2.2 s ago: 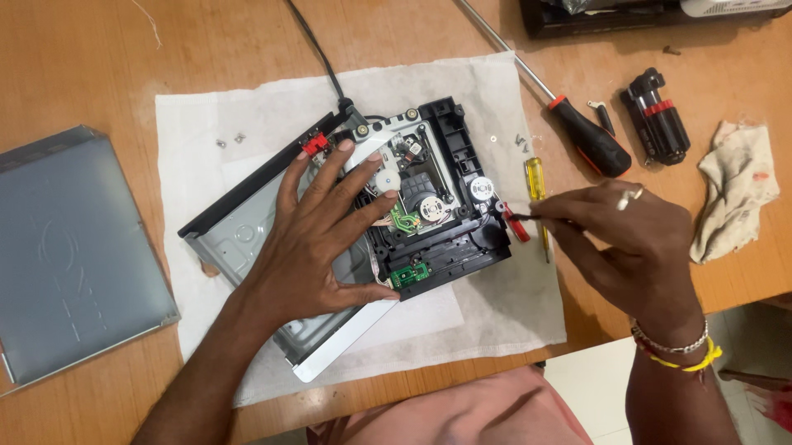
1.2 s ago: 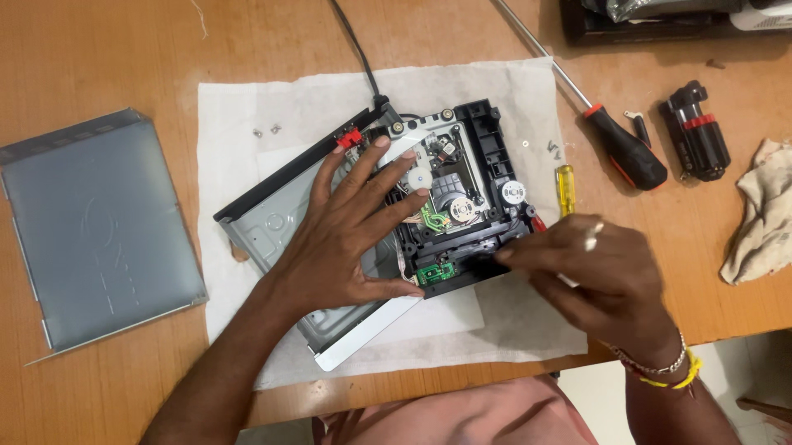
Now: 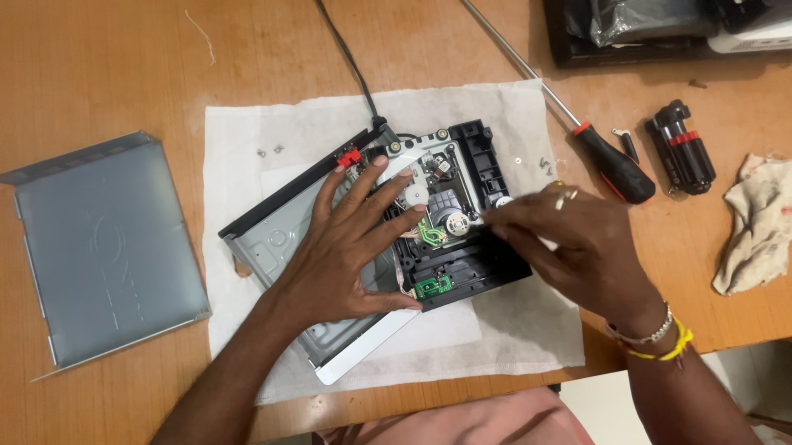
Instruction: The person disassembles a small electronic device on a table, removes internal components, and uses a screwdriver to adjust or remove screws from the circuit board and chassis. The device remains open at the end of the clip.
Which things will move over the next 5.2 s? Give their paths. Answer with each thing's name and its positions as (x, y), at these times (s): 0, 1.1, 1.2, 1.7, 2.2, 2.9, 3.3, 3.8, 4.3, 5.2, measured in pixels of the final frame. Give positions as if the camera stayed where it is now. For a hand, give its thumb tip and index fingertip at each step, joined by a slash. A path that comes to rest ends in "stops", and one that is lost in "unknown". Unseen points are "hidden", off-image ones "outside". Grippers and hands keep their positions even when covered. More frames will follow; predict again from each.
small black brush: (480, 221) hidden hidden hidden (485, 193) (491, 183) (478, 211) (510, 190) (517, 185) (493, 167)
left hand: (422, 310)/(421, 212) (432, 317)/(435, 210) (435, 317)/(437, 206) (440, 320)/(418, 178) (434, 321)/(429, 191) (419, 317)/(418, 212) (416, 320)/(416, 212) (415, 321)/(415, 213) (412, 323)/(413, 215) (422, 317)/(404, 185)
right hand: (502, 229)/(493, 215) (468, 245)/(453, 235) (471, 240)/(456, 226) (450, 225)/(436, 211) (505, 194)/(495, 178) (509, 181)/(501, 166) (501, 214)/(489, 202) (526, 181)/(515, 170) (534, 178)/(526, 168) (511, 165)/(501, 151)

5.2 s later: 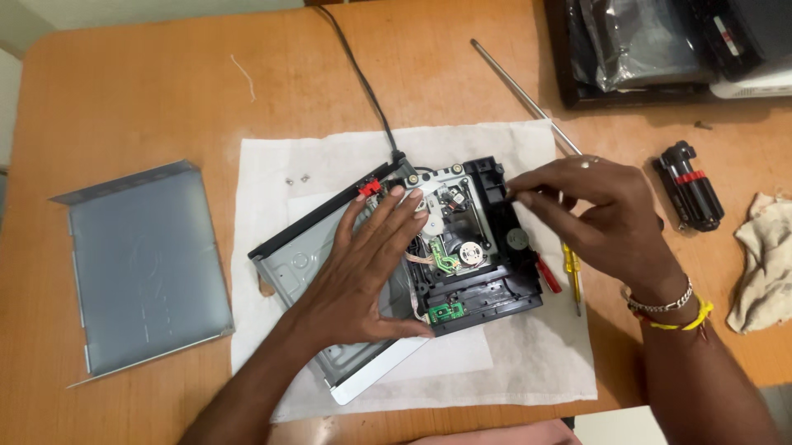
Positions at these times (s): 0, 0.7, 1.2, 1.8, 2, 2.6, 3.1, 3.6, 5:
black disc drive mechanism: (463, 245) (463, 245) (463, 245) (463, 245) (463, 245) (463, 245) (453, 232) (446, 233) (328, 184)
small black brush: (506, 198) (467, 193) (446, 184) hidden hidden hidden hidden hidden (511, 192)
left hand: (435, 343)/(421, 213) (425, 282)/(400, 226) (447, 302)/(423, 248) (438, 284)/(418, 249) (421, 275)/(398, 262) (386, 252)/(376, 245) (478, 299)/(487, 261) (473, 279)/(475, 241) (266, 200)/(284, 184)
right hand: (524, 197)/(514, 183) (478, 190)/(466, 174) (457, 181)/(445, 168) (445, 204)/(431, 195) (448, 232)/(428, 218) (504, 164)/(495, 149) (512, 178)/(502, 170) (489, 177)/(496, 206) (509, 173)/(488, 170)

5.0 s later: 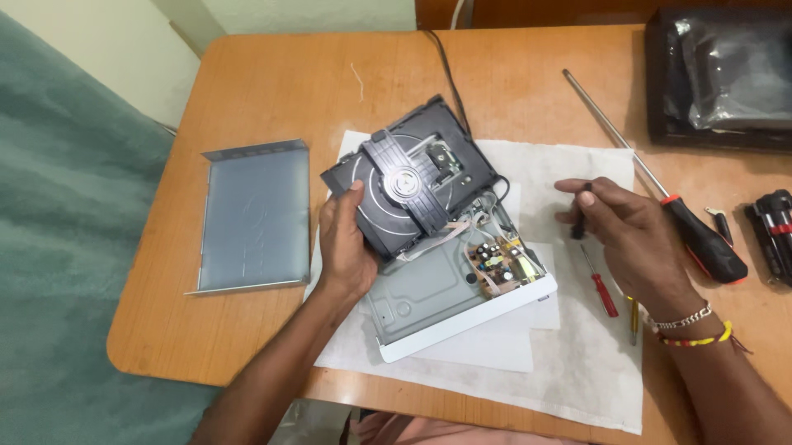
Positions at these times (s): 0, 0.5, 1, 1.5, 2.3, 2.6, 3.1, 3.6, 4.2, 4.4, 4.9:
black disc drive mechanism: (411, 177) (425, 182) (428, 188) (431, 189) (429, 188) (432, 188) (439, 189) stops
small black brush: (582, 218) (523, 191) hidden hidden hidden hidden hidden (559, 181) (462, 204) hidden hidden
left hand: (354, 185)/(372, 174) (350, 186)/(391, 172) (358, 195)/(395, 176) (362, 195)/(399, 178) (355, 195)/(396, 177) (359, 191)/(400, 176) (369, 190)/(411, 177) (387, 189)/(415, 174) (386, 184)/(413, 185) (394, 187)/(411, 187) (396, 188)/(406, 191)
right hand: (582, 199)/(561, 193) (536, 194)/(528, 182) (522, 211)/(513, 197) (509, 198)/(505, 190) (502, 208)/(513, 179) (502, 208)/(510, 182) (513, 209)/(519, 184) (562, 165)/(541, 144) (473, 208)/(465, 195) (496, 194)/(484, 184) (475, 239)/(452, 198)

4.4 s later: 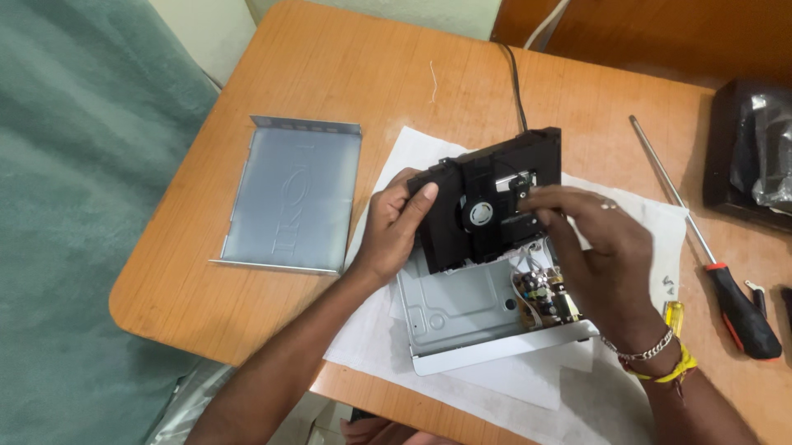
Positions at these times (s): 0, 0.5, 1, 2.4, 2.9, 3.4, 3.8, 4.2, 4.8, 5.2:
black disc drive mechanism: (488, 200) (487, 199) (486, 199) (489, 199) (493, 202) (517, 214) (539, 223) (545, 225) (536, 222) (513, 218)
left hand: (434, 188)/(447, 191) (433, 189)/(440, 194) (430, 187)/(439, 191) (430, 187)/(440, 191) (434, 192)/(442, 197) (475, 239)/(469, 205) (516, 290)/(507, 235) (529, 300)/(518, 238) (514, 284)/(507, 229) (479, 250)/(477, 209)
right hand: (544, 218)/(536, 205) (500, 256)/(488, 211) (502, 253)/(486, 208) (496, 264)/(471, 220) (541, 239)/(524, 200) (520, 286)/(517, 232) (538, 305)/(550, 242) (535, 309)/(554, 250) (537, 313)/(539, 257) (556, 276)/(543, 235)

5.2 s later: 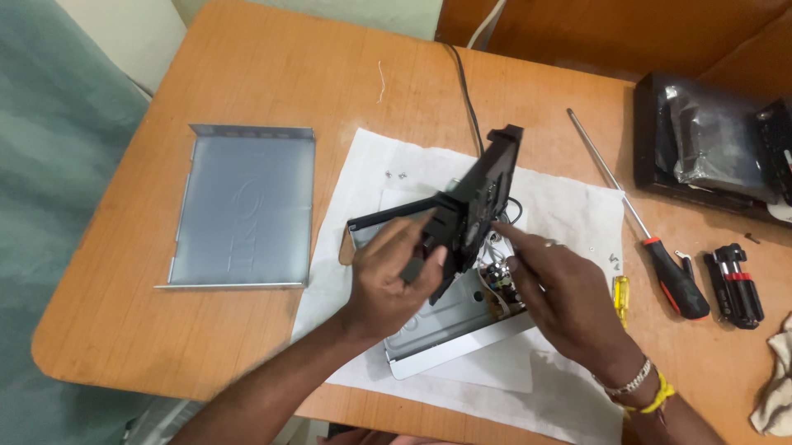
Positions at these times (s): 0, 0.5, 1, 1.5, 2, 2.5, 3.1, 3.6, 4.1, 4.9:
black disc drive mechanism: (473, 214) (437, 200) (443, 203) (444, 205) (442, 203) (439, 203) (438, 202) (436, 201) (439, 200) (450, 199)
small black brush: hidden hidden hidden hidden hidden hidden hidden (511, 214) (493, 236) (449, 272)
left hand: (443, 249)/(438, 208) (390, 204)/(395, 193) (396, 207)/(404, 196) (400, 208)/(407, 194) (392, 206)/(394, 190) (392, 209)/(393, 186) (390, 211)/(392, 188) (385, 208)/(385, 189) (387, 208)/(387, 188) (399, 208)/(398, 186)
right hand: (517, 267)/(502, 228) (499, 215)/(493, 200) (459, 194)/(457, 178) (470, 175)/(468, 162) (484, 170)/(480, 160) (484, 171)/(478, 157) (506, 150)/(507, 140) (511, 211)/(511, 207) (506, 241)/(499, 230) (462, 282)/(457, 271)

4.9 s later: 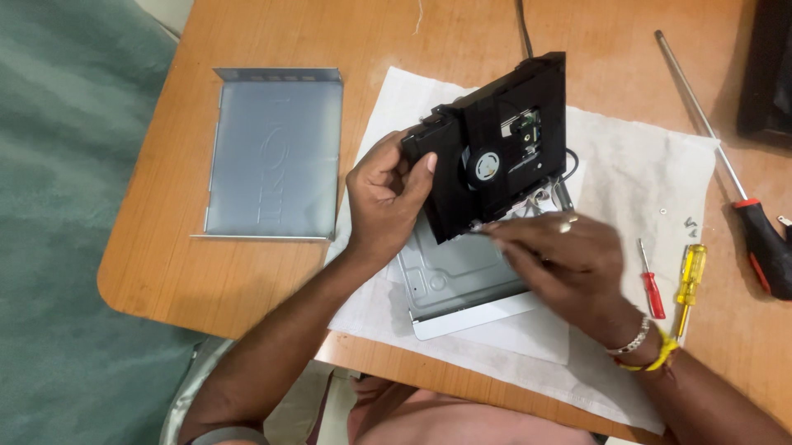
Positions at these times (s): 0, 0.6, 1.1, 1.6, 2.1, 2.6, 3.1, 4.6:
black disc drive mechanism: (490, 148) (478, 150) (469, 155) (474, 183) (500, 203) (507, 210) (472, 228) (472, 205)
small black brush: (480, 230) (616, 168) stops
left hand: (433, 158)/(433, 134) (420, 158)/(422, 136) (416, 166)/(414, 140) (435, 236)/(422, 211) (497, 294)/(466, 248) (480, 335)/(398, 238) (469, 324)/(388, 232) (460, 326)/(396, 236)
right hand: (496, 239)/(492, 228) (604, 164)/(612, 129) (513, 197)/(550, 113) (481, 232)/(488, 164) (509, 241)/(507, 170) (516, 254)/(508, 179) (476, 262)/(462, 193) (473, 252)/(469, 179)

